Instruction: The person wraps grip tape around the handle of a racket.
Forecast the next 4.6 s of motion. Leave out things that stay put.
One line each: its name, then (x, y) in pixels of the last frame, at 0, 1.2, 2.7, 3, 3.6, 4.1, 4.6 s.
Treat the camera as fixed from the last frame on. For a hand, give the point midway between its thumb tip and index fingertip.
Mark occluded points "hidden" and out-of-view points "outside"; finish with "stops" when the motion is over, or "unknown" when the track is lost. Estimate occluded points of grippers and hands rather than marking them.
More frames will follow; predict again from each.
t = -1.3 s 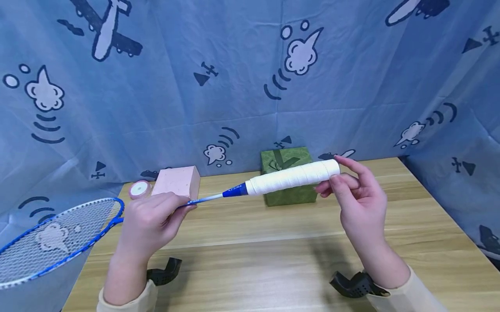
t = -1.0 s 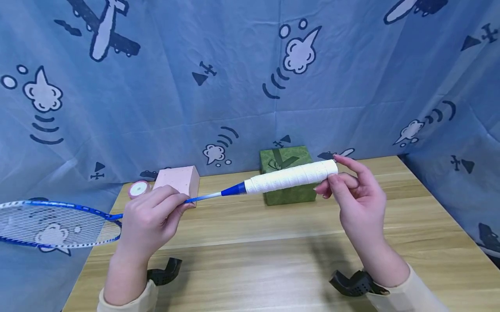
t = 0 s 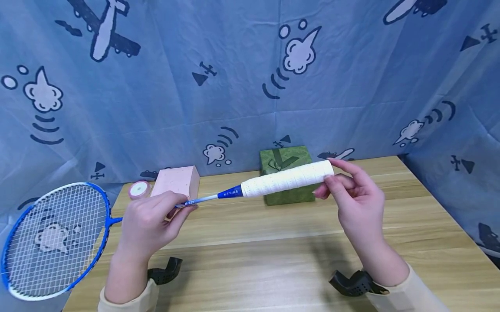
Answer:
blue and white badminton racket: (189, 203) (191, 205) (195, 205) (196, 206) (200, 207) (207, 209) (230, 213)
white grip tape: (288, 179) (290, 183) (292, 187) (292, 194) (288, 201) (289, 203) (307, 206)
left hand: (200, 205) (201, 208) (204, 210) (204, 209) (206, 209) (210, 210) (196, 216)
right hand: (336, 169) (335, 168) (336, 171) (323, 187) (299, 201) (302, 203) (322, 208)

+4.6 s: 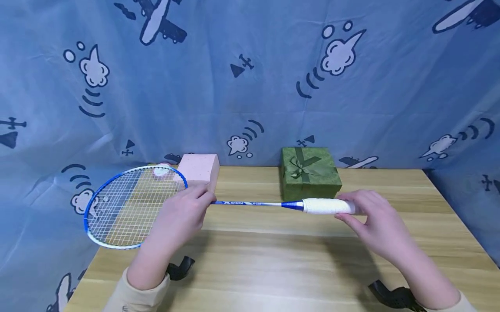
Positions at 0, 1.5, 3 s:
blue and white badminton racket: (254, 204) (270, 229) (270, 235)
white grip tape: (330, 206) (337, 231) (335, 236)
left hand: (221, 203) (231, 226) (237, 232)
right hand: (344, 210) (352, 233) (347, 237)

